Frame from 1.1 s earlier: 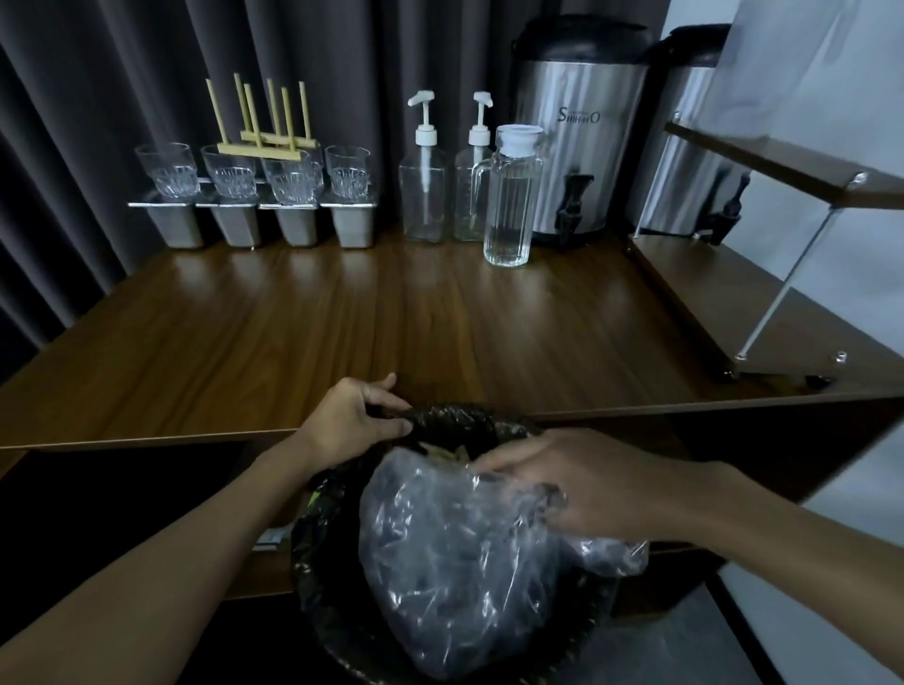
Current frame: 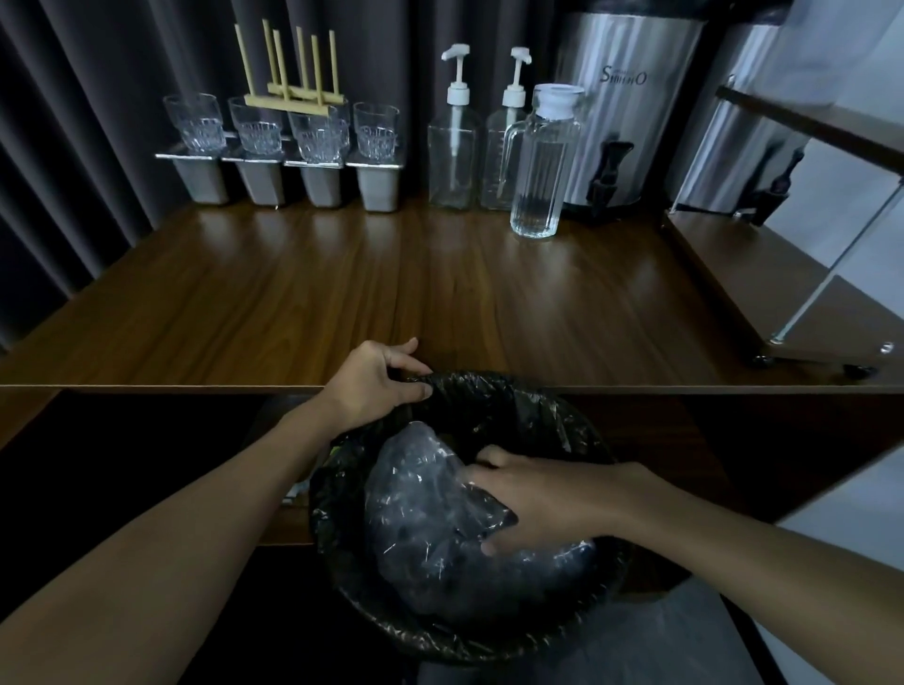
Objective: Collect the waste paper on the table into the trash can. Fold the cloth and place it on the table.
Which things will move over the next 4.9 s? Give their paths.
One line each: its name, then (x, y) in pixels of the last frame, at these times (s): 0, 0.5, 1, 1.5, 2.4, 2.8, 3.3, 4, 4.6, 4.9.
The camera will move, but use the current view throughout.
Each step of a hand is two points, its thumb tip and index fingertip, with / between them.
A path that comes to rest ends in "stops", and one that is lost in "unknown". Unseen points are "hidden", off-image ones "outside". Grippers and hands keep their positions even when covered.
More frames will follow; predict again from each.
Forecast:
round trash can with black liner: (470, 517) (471, 508) (455, 497) (344, 569) (286, 637) (282, 654) (228, 597) stops
crumpled clear plastic bag: (452, 534) (437, 513) (278, 638) stops
left hand: (430, 394)/(437, 374) (431, 392)/(435, 374) (363, 402)/(365, 378) (214, 520)/(174, 490) outside outside outside outside outside outside
right hand: (484, 551)/(454, 485) (457, 573)/(421, 504) (505, 429)/(493, 394) (406, 469)/(392, 441) (343, 573)/(326, 535) (329, 606)/(314, 541) (285, 586)/(273, 524) outside outside outside

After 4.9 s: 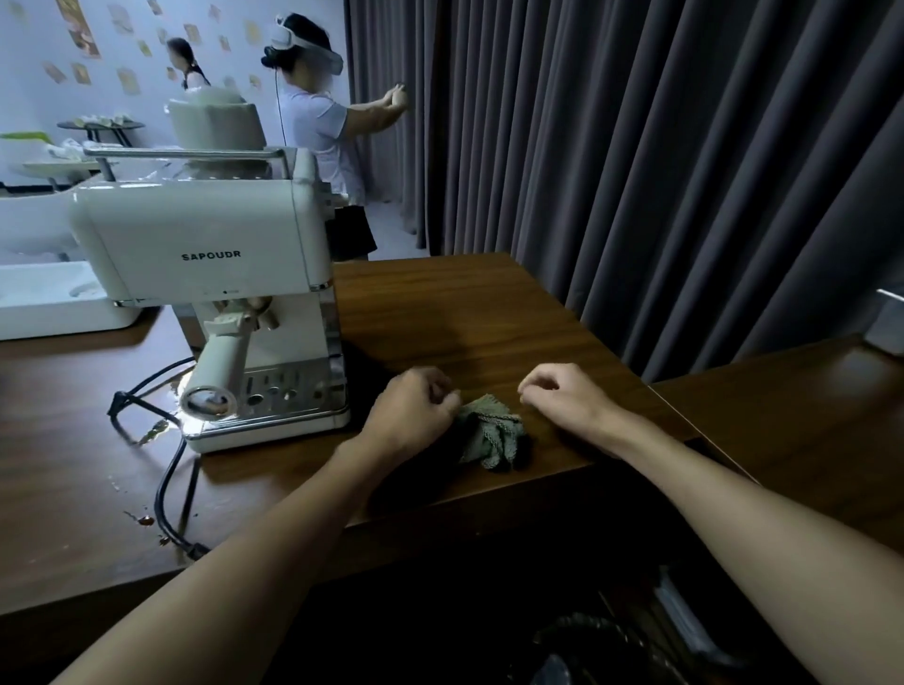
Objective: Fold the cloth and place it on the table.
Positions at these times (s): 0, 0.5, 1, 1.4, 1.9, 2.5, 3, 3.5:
green cloth: (487, 431) (492, 414) (511, 419) (510, 423) (509, 402) (487, 439) (464, 445) (474, 444)
left hand: (463, 393)/(453, 399) (492, 370)/(490, 365) (495, 402)/(485, 411) (493, 383)/(474, 392) (486, 363)/(480, 357) (459, 405)/(469, 403) (456, 459)/(443, 427) (462, 469)/(448, 422)
right hand: (517, 393)/(514, 400) (504, 364)/(501, 369) (523, 394)/(519, 395) (555, 384)/(547, 384) (540, 375)/(541, 370) (523, 412)/(521, 402) (481, 458)/(466, 419) (503, 446)/(483, 420)

